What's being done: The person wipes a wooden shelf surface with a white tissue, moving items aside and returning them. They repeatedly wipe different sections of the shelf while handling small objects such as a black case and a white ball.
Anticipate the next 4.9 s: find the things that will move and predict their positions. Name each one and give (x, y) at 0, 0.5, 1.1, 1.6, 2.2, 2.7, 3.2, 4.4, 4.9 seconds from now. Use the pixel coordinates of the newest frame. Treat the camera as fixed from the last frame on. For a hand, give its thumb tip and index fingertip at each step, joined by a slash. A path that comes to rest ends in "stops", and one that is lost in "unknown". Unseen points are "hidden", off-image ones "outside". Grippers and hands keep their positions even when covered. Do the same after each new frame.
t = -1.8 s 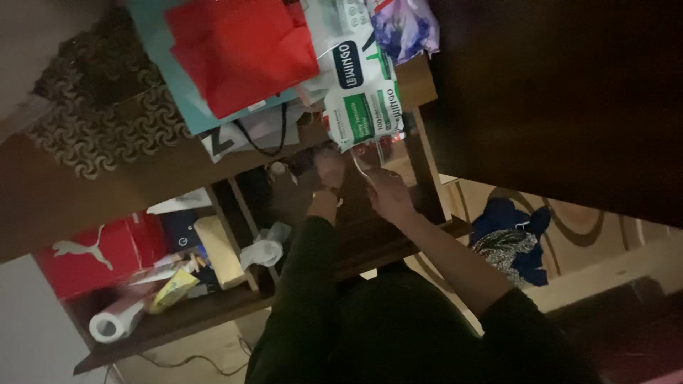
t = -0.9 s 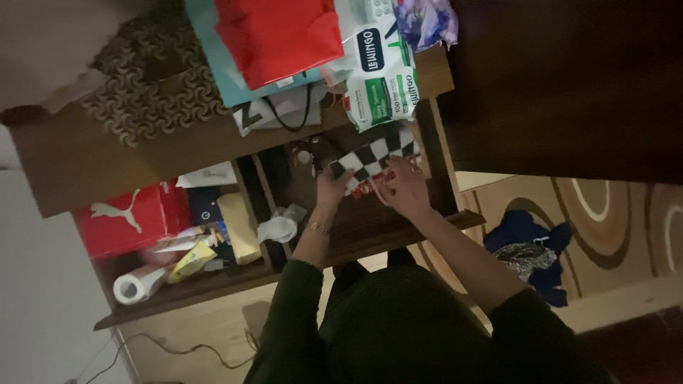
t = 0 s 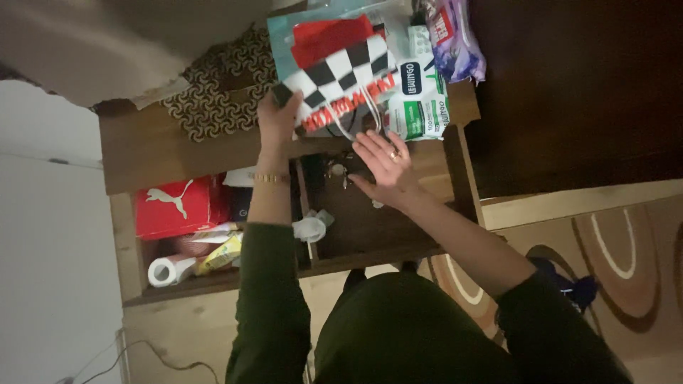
black-and-white checkered paper bag: (339, 85) (339, 43) (330, 41) (322, 61) stops
black adapter with RCA cable: (341, 161) (341, 161) (341, 161) (341, 161) (341, 161) (355, 161) (355, 180) (344, 189) (270, 157)
left hand: (305, 91)/(293, 91) (353, 66)/(329, 43) (331, 85)/(329, 61) (354, 184)/(353, 175) (361, 216)/(358, 211) (347, 215)/(344, 207) (354, 178)/(354, 184) (342, 187)/(339, 180) (276, 167)/(278, 161)
right hand: (348, 177)/(353, 145) (359, 164)/(356, 144) (347, 109)/(338, 77) (377, 186)/(369, 170) (379, 193)/(383, 182) (372, 181)/(383, 169) (365, 194)/(369, 181) (353, 197)/(351, 179) (336, 188)/(340, 175)

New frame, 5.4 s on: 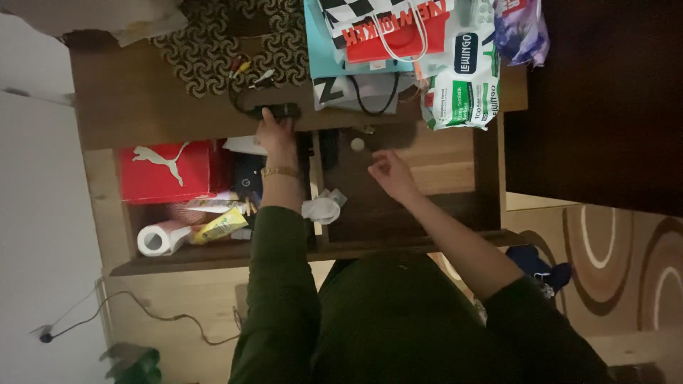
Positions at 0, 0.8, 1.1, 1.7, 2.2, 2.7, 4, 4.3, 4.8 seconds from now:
small round white cap: (393, 189) (393, 189) (394, 186) (394, 193) (390, 221) (390, 231) (386, 192) (377, 192) (381, 183)
left hand: (288, 138)/(285, 116) (374, 173)/(369, 175) (393, 190)/(389, 182) (394, 198)/(387, 192) (389, 216)/(381, 215) (388, 224)/(381, 217) (375, 206)/(377, 187) (358, 191)/(366, 172) (365, 157)/(374, 140)
right hand: (372, 168)/(376, 157) (400, 175)/(403, 166) (412, 190)/(413, 182) (394, 185)/(401, 181) (392, 221)/(395, 215) (393, 230)/(403, 219) (384, 189)/(391, 188) (378, 189)/(384, 189) (381, 183)/(387, 186)

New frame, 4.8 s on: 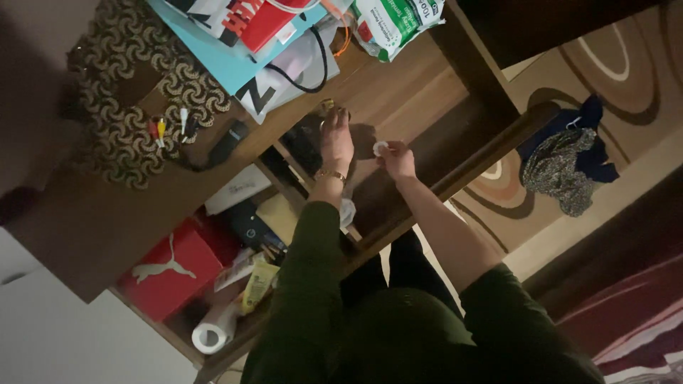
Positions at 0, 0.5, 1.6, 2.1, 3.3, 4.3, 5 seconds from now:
small round white cap: (380, 148) (396, 148) (408, 147) (372, 142) (212, 112) stops
small white ball: (331, 131) (331, 131) (325, 131) (329, 143) hidden (205, 139) (205, 139)
small dark round jar: (346, 115) (378, 134) (397, 160) (366, 157) (221, 128) stops
left hand: (349, 134)/(346, 111) (369, 139)/(373, 124) (341, 140)/(336, 136) (344, 152)/(336, 133) (224, 128)/(214, 116) (340, 145)/(312, 134) (319, 145)/(313, 131)
right hand: (380, 148)/(387, 145) (394, 145)/(399, 145) (397, 147)/(406, 150) (363, 145)/(371, 141) (226, 130)/(235, 117) (362, 143)/(363, 139) (358, 147)/(361, 147)

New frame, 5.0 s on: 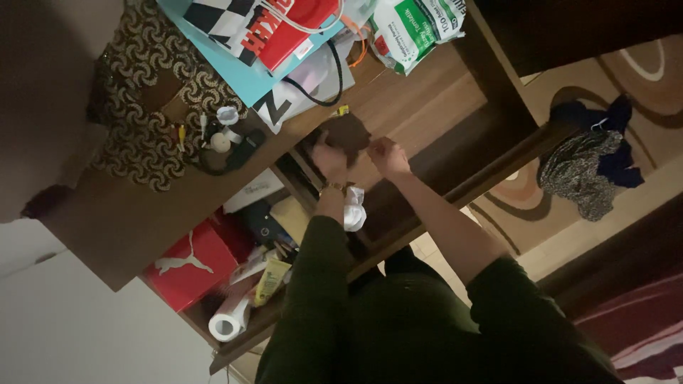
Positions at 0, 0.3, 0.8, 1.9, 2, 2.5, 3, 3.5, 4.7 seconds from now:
long black case: (319, 147) (365, 134) (382, 145) (384, 156) (380, 159) (339, 170) (319, 173) (315, 174) (235, 79)
small yellow tube: (340, 111) (340, 111) hidden (355, 139) (352, 144) (291, 136) (256, 111) stops
left hand: (331, 144)/(326, 130) (372, 148)/(368, 140) (380, 139)/(375, 123) (357, 143)/(351, 134) (357, 150)/(349, 141) (302, 138)/(285, 130) (261, 109)/(264, 115) (294, 135)/(279, 127) (252, 86)/(238, 87)
right hand: (369, 149)/(372, 148) (366, 130)/(374, 133) (381, 130)/(385, 134) (378, 143)/(386, 139) (377, 144)/(384, 139) (331, 155)/(338, 147) (310, 156)/(318, 148) (298, 163)/(312, 154) (332, 152)/(333, 149)

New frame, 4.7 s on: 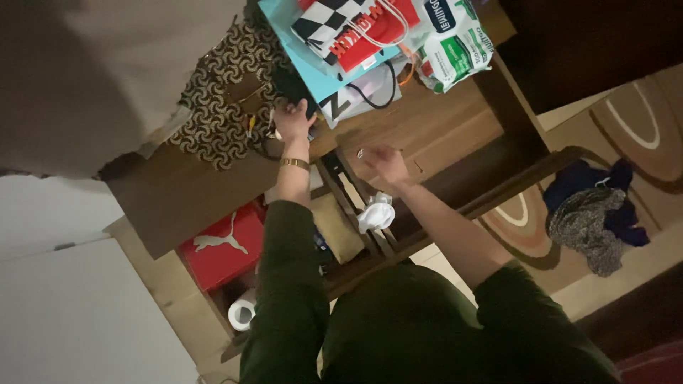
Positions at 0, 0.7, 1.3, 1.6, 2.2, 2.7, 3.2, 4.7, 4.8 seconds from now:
crumpled white tissue: (376, 214) (375, 228) (406, 188) (396, 194) (389, 186) (384, 201) (384, 201) (376, 181) (369, 172)
left hand: (304, 100)/(292, 100) (362, 160)/(357, 149) (394, 169)/(392, 164) (384, 185)/(383, 177) (386, 188)/(380, 175) (370, 153)/(369, 153) (285, 96)/(283, 102) (382, 187)/(376, 188) (383, 182)/(373, 183)
right hand: (367, 155)/(367, 154) (367, 217)/(368, 203) (406, 182)/(410, 181) (403, 200)/(408, 196) (423, 172)/(428, 175) (369, 166)/(374, 160) (353, 171)/(356, 166) (395, 196)/(397, 202) (395, 186)/(397, 195)

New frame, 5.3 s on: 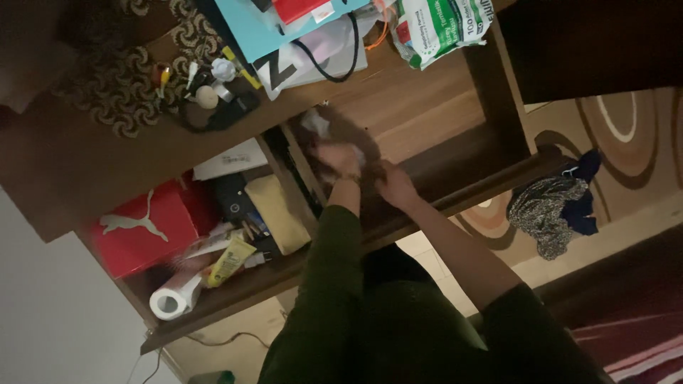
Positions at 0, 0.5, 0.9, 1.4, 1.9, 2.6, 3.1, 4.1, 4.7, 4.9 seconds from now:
crumpled white tissue: (320, 130) (345, 121) (376, 109) (391, 102) (368, 139) (338, 134) (356, 120) (426, 100) (404, 135) (401, 105)
left hand: (330, 138)/(328, 141) (343, 119)/(325, 122) (363, 103)/(355, 100) (390, 108)/(394, 83) (369, 133)/(365, 113) (369, 175)/(356, 158) (361, 137)/(350, 117) (402, 126)/(412, 112) (398, 146)/(400, 140) (390, 118)/(394, 113)
right hand: (373, 180)/(379, 162) (375, 172)/(377, 164) (388, 172)/(388, 162) (388, 176)/(393, 168) (391, 171)/(395, 161) (348, 161)/(341, 151) (365, 117)/(364, 123) (436, 110)/(436, 94) (422, 126)/(426, 122) (414, 105)/(418, 110)

